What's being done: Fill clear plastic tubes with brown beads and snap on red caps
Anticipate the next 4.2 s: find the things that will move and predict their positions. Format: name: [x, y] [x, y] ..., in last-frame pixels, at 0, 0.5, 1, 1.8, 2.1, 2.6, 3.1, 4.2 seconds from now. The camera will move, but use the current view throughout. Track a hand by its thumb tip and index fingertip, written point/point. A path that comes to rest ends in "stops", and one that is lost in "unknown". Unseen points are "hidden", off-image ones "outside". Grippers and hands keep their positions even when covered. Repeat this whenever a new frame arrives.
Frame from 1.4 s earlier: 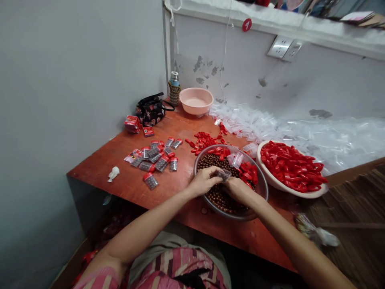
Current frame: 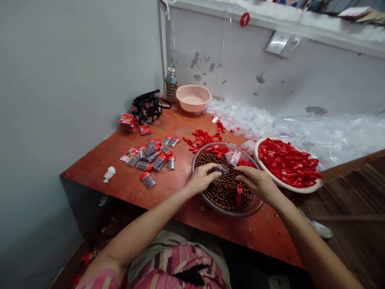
clear plastic tube: [221, 170] [225, 176] [223, 175] [217, 183] [220, 184] [220, 175] [218, 170] [158, 162]
red plastic cap: [239, 196] [239, 196] [236, 180] [221, 179] [229, 185] [223, 166] [221, 162] [165, 165]
clear plastic tube: [235, 157] [235, 157] [235, 157] [235, 157] [235, 157] [235, 157] [235, 157] [227, 165]
left hand: [221, 174]/[224, 169] [223, 178]/[227, 173] [222, 177]/[227, 173] [219, 184]/[223, 188] [226, 190]/[230, 188] [221, 174]/[224, 169] [220, 171]/[223, 165] [223, 162]/[225, 160]
right hand: [239, 176]/[234, 170] [242, 190]/[233, 188] [241, 185]/[239, 182] [229, 185]/[228, 186] [234, 186]/[214, 173] [220, 184]/[226, 160] [217, 183]/[226, 157] [232, 171]/[226, 165]

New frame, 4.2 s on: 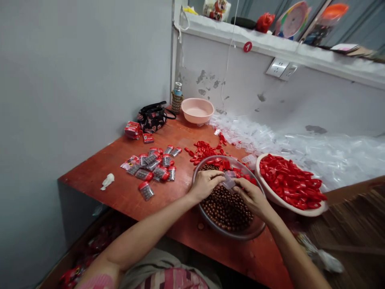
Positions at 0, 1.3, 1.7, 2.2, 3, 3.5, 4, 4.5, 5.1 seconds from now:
clear plastic tube: [229, 180] [226, 189] [225, 191] [230, 191] [227, 192] [227, 192] [224, 196] [224, 192] [224, 193]
red plastic cap: hidden hidden hidden hidden hidden [241, 187] [228, 195] [229, 180] [228, 189]
left hand: [226, 177]/[227, 175] [225, 188]/[231, 183] [226, 192]/[232, 189] [225, 189]/[230, 186] [225, 190]/[230, 186] [225, 191]/[231, 187] [224, 197]/[230, 192] [219, 182]/[223, 175] [224, 191]/[231, 185]
right hand: [234, 187]/[229, 180] [231, 194]/[228, 186] [235, 196]/[227, 192] [253, 195]/[252, 198] [232, 188]/[228, 178] [240, 190]/[238, 182] [230, 199]/[228, 195] [240, 191]/[237, 181] [230, 189]/[220, 185]

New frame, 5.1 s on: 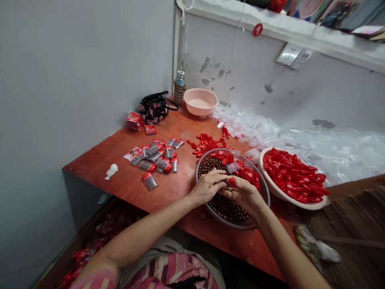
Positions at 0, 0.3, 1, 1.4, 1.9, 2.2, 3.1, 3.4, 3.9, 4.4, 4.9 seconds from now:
clear plastic tube: [227, 185] [226, 185] [180, 172] [162, 166] stops
red plastic cap: [232, 181] [230, 179] [188, 170] [170, 166] stops
clear plastic tube: hidden hidden [225, 184] [227, 185] [226, 183] [225, 182] [227, 183] [230, 180] [224, 174] stops
left hand: [227, 183]/[234, 178] [227, 182]/[234, 176] [186, 158]/[188, 150] [219, 173]/[224, 165] [217, 171]/[221, 165] [214, 169]/[220, 164] [227, 184]/[234, 181] [225, 181]/[232, 177] [228, 180]/[231, 171] [225, 181]/[231, 171] [227, 184]/[231, 171]
right hand: [233, 181]/[223, 178] [233, 177]/[224, 177] [228, 190]/[227, 180] [230, 184]/[228, 181] [239, 184]/[235, 184] [225, 185]/[221, 183] [237, 190]/[231, 186] [241, 196]/[237, 195] [244, 191]/[241, 188] [239, 191]/[236, 190] [234, 201]/[232, 206]

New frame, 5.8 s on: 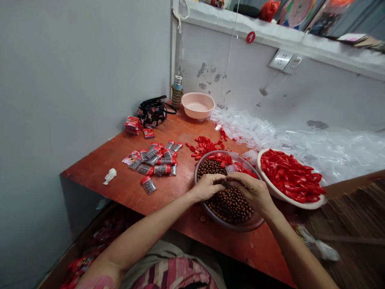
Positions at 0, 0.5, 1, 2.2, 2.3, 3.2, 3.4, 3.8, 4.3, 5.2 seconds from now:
clear plastic tube: [225, 182] [228, 181] [228, 181] [222, 191] [224, 194] [224, 184] [224, 181] [168, 157] [178, 158] [178, 158]
red plastic cap: hidden hidden hidden [224, 184] [230, 187] [227, 176] [226, 172] [175, 156] [184, 161] [184, 161]
clear plastic tube: [231, 169] [231, 169] [231, 169] [231, 169] [231, 169] [231, 169] [231, 169] [231, 169] [232, 168] [220, 187]
left hand: [227, 188]/[233, 181] [227, 185]/[231, 180] [227, 185]/[231, 180] [225, 191]/[229, 195] [228, 195]/[230, 199] [224, 183]/[228, 180] [225, 179]/[228, 175] [168, 152]/[169, 147] [211, 172]/[213, 159] [209, 170]/[216, 166]
right hand: [234, 182]/[229, 177] [266, 185]/[262, 182] [251, 184]/[254, 185] [231, 191]/[227, 187] [233, 193]/[224, 175] [223, 188]/[231, 170] [222, 190]/[233, 165] [240, 177]/[238, 176] [228, 171]/[227, 157] [221, 189]/[216, 191]

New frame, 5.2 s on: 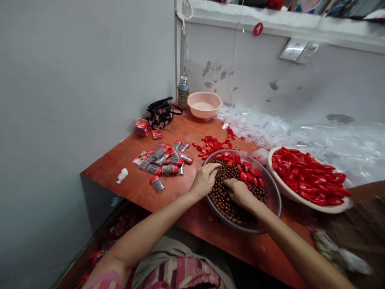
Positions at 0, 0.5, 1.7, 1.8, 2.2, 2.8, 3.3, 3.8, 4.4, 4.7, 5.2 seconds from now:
clear plastic tube: [227, 186] [233, 180] [236, 178] [234, 178] [232, 179] [238, 185] [231, 181] [232, 181] [232, 180] [232, 180] [232, 177]
red plastic cap: hidden hidden hidden hidden hidden [251, 185] [251, 183] [243, 210] [235, 200] stops
left hand: [216, 169]/[223, 165] [232, 184]/[238, 177] [235, 180]/[238, 174] [236, 179]/[237, 174] [230, 170]/[236, 173] [238, 185]/[242, 180] [233, 179]/[236, 174] [233, 179]/[237, 175] [234, 180]/[237, 175] [233, 180]/[238, 176] [231, 178]/[236, 172]
right hand: [229, 189]/[224, 191] [235, 185]/[235, 180] [249, 179]/[247, 179] [245, 183]/[246, 184] [243, 182]/[246, 182] [252, 177]/[251, 170] [242, 184]/[246, 177] [241, 195]/[243, 198] [241, 197]/[238, 197] [248, 178]/[243, 173] [241, 186]/[237, 183]

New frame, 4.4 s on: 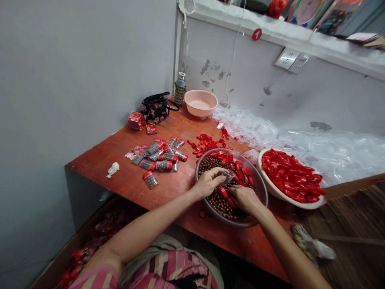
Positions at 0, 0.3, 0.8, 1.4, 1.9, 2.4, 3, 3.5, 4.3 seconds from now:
clear plastic tube: [226, 177] [226, 177] [226, 174] [228, 177] [229, 186] [227, 178] [229, 186] hidden hidden
red plastic cap: [227, 197] [227, 197] [227, 197] [241, 179] [235, 185] [238, 174] [234, 183] hidden hidden
left hand: [228, 177]/[231, 173] [226, 177]/[231, 174] [225, 176]/[230, 170] [227, 178]/[232, 173] [229, 185]/[236, 182] [228, 176]/[230, 168] [229, 184]/[235, 178] [209, 161]/[211, 153] [207, 153]/[211, 148]
right hand: [232, 194]/[229, 195] [241, 176]/[236, 171] [233, 183]/[229, 180] [243, 184]/[241, 176] [237, 189]/[235, 184] [250, 182]/[246, 170] [235, 181]/[228, 178] [251, 168]/[244, 163] [279, 178]/[275, 179]

